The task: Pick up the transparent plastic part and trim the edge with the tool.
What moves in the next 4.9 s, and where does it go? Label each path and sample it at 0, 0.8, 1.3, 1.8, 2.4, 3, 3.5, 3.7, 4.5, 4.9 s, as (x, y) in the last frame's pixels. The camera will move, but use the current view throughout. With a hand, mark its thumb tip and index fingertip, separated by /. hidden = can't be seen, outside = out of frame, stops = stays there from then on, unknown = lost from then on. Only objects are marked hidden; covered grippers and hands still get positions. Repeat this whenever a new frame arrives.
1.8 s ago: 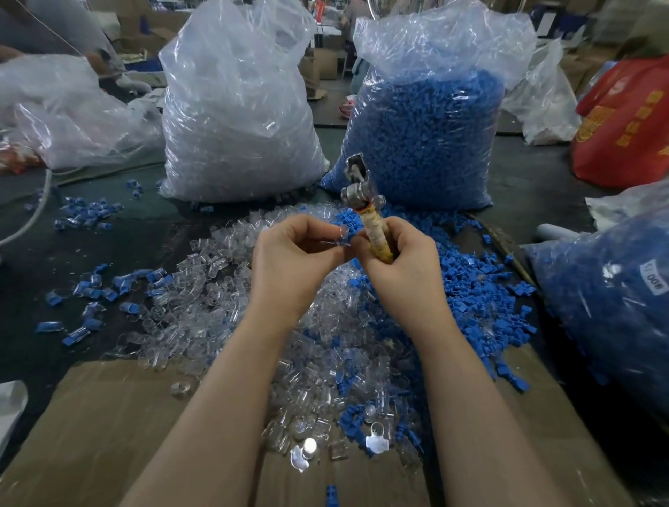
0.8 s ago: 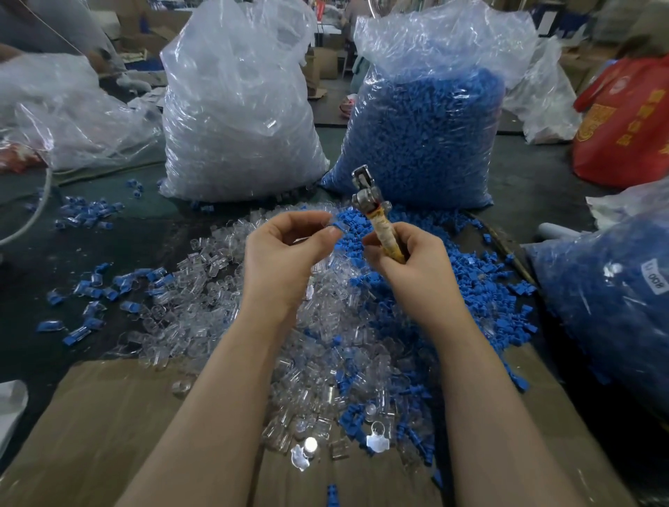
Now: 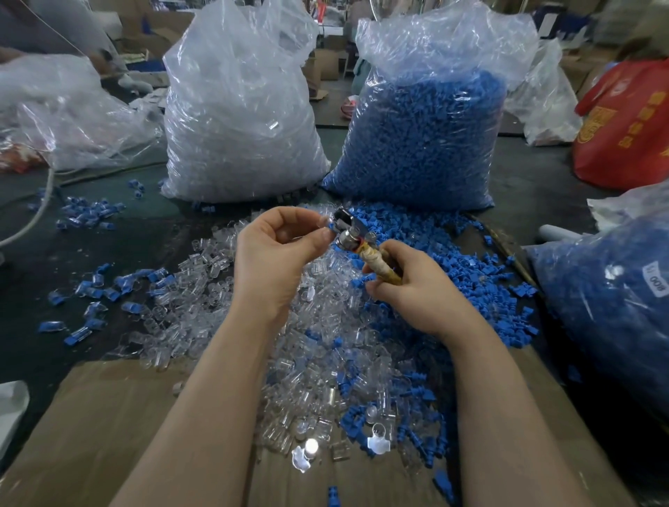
metal pliers with taped handle: (363, 249) (358, 250) (374, 243) (385, 247) (380, 260) (385, 249) (394, 218) (397, 215) (376, 263) (373, 262)
small transparent plastic part: hidden hidden hidden hidden (304, 280) (313, 249) (333, 241) stops
right hand: (364, 282)/(369, 271) (375, 286)/(369, 278) (387, 262)/(388, 246) (404, 269)/(410, 277) (395, 283)/(406, 280) (394, 270)/(404, 268) (381, 250)/(387, 251) (379, 248)/(381, 243) (389, 286)/(394, 285) (390, 284)/(392, 282)

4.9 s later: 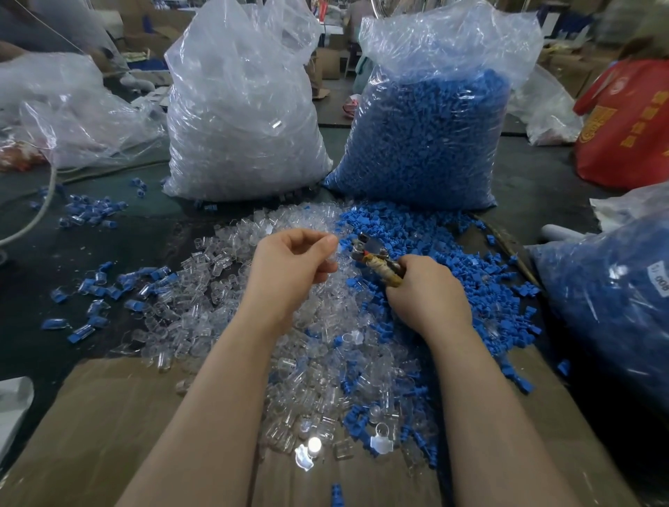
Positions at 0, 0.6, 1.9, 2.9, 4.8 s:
metal pliers with taped handle: (376, 261) (373, 266) (377, 216) (384, 209) (362, 249)
small transparent plastic part: (336, 243) (336, 247) (347, 241) (346, 234) (333, 225)
small blue plastic insert: hidden hidden (356, 242) (350, 240) (336, 230)
left hand: (331, 240)/(331, 241) (329, 244)/(330, 242) (353, 258)/(344, 239) (353, 253)/(345, 232) (334, 243)/(330, 220)
right hand: (393, 283)/(395, 281) (394, 287)/(399, 286) (355, 247)/(353, 238) (356, 236)/(356, 237) (380, 282)/(366, 274)

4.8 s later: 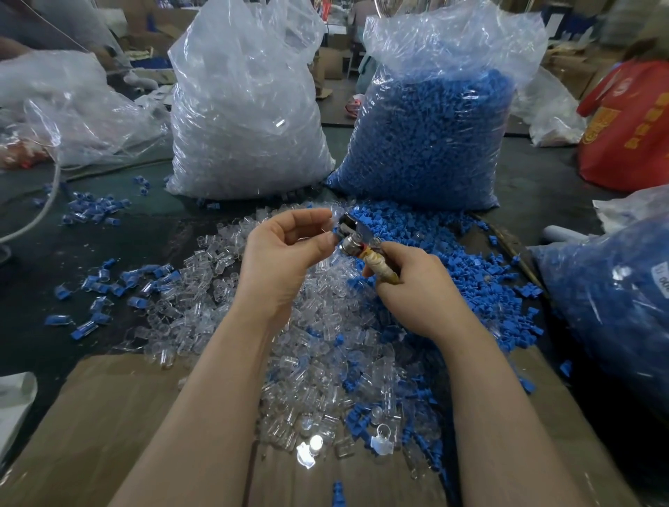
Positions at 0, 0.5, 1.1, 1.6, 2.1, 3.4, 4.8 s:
metal pliers with taped handle: (364, 249) (396, 240) (395, 262) (388, 266) (398, 239) (387, 211) (383, 221)
small transparent plastic part: (336, 224) (153, 234) hidden hidden hidden hidden hidden
small transparent plastic part: hidden hidden hidden hidden (307, 264) (349, 235) (341, 220)
small blue plastic insert: (338, 229) (155, 235) hidden hidden hidden hidden hidden
small blue plastic insert: hidden hidden hidden hidden hidden (366, 236) (344, 223)
left hand: (336, 242)/(332, 219) (150, 229)/(159, 228) (215, 213)/(225, 213) (304, 279)/(303, 275) (310, 257)/(305, 260) (346, 245)/(349, 231) (345, 234)/(341, 214)
right hand: (381, 281)/(367, 274) (403, 263)/(409, 268) (406, 285)/(418, 279) (402, 289)/(411, 277) (396, 263)/(405, 263) (364, 240)/(368, 234) (369, 248)/(368, 245)

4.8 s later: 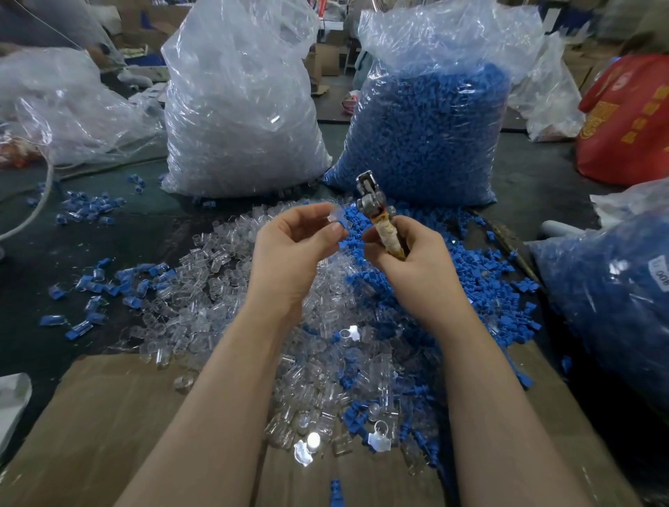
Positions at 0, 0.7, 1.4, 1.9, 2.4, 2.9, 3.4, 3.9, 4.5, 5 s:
metal pliers with taped handle: (379, 216) (364, 240) (363, 245) (397, 241) (399, 259) (388, 262) (389, 260) (387, 264) (396, 213) (389, 207)
small transparent plastic part: (337, 216) (329, 210) (332, 220) (155, 229) hidden hidden hidden hidden hidden hidden
small transparent plastic part: hidden hidden hidden hidden hidden (308, 273) (319, 261) (321, 247) (340, 243) (350, 236)
small blue plastic insert: (340, 220) (333, 214) (334, 223) (157, 230) hidden hidden hidden hidden hidden hidden
left hand: (341, 230)/(337, 210) (333, 227)/(326, 204) (336, 232)/(335, 208) (156, 224)/(165, 221) (146, 243)/(161, 229) (311, 276)/(312, 258) (328, 259)/(316, 261) (323, 250)/(320, 247) (342, 248)/(335, 242) (353, 239)/(347, 240)
right hand: (365, 244)/(365, 241) (362, 270)/(362, 262) (378, 275)/(364, 266) (405, 260)/(411, 263) (409, 281)/(417, 275) (399, 283)/(409, 275) (403, 287)/(413, 281) (403, 286)/(411, 283) (379, 239)/(379, 239) (364, 230)/(369, 231)

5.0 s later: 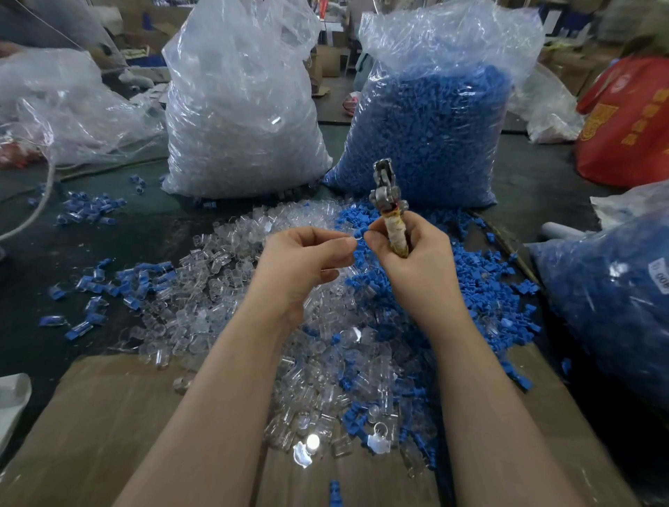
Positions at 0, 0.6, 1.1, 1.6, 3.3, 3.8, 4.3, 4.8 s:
metal pliers with taped handle: (390, 209) (387, 208) (382, 210) (379, 212) (365, 248) (393, 244) (393, 257) (383, 266)
small transparent plastic part: (351, 237) (351, 232) (352, 228) (350, 230) (338, 226) (211, 205) hidden hidden
small blue plastic insert: (363, 234) (357, 231) (356, 230) (354, 232) (340, 228) (213, 206) hidden hidden
left hand: (354, 241)/(348, 241) (354, 244)/(353, 226) (358, 239)/(356, 223) (353, 240)/(352, 223) (337, 237)/(335, 202) (206, 203)/(214, 205) (146, 247)/(162, 236) (305, 275)/(304, 263)
right hand: (365, 231)/(370, 233) (362, 231)/(366, 235) (362, 233)/(365, 237) (361, 233)/(361, 243) (379, 277)/(367, 274) (398, 264)/(406, 268) (404, 278)/(410, 275) (398, 285)/(407, 283)

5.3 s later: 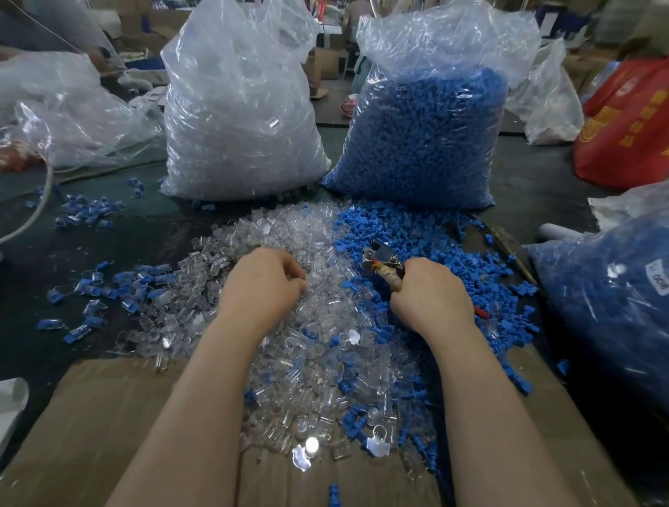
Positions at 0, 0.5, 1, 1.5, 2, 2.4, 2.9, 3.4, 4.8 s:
metal pliers with taped handle: (384, 267) (397, 238) (394, 225) (394, 213) (394, 211) (391, 212) (380, 216) (380, 221) (367, 250)
small transparent plastic part: (304, 279) (330, 252) (338, 256) (344, 240) (344, 238) (346, 236) (347, 234) (345, 232) (340, 228)
small blue plastic insert: hidden hidden hidden (371, 236) (359, 237) (354, 236) (352, 235) (347, 234) (342, 230)
left hand: (304, 276)/(304, 278) (335, 259)/(328, 256) (338, 266)/(333, 250) (348, 252)/(337, 237) (349, 254)/(342, 233) (353, 252)/(343, 234) (355, 251)/(349, 231) (348, 247)/(343, 228) (340, 243)/(337, 221)
right hand: (401, 290)/(408, 288) (401, 259)/(414, 257) (390, 249)/(392, 243) (368, 240)/(368, 231) (360, 238)/(365, 232) (357, 237)/(364, 236) (359, 237)/(360, 234) (362, 245)/(359, 240) (377, 275)/(367, 275)

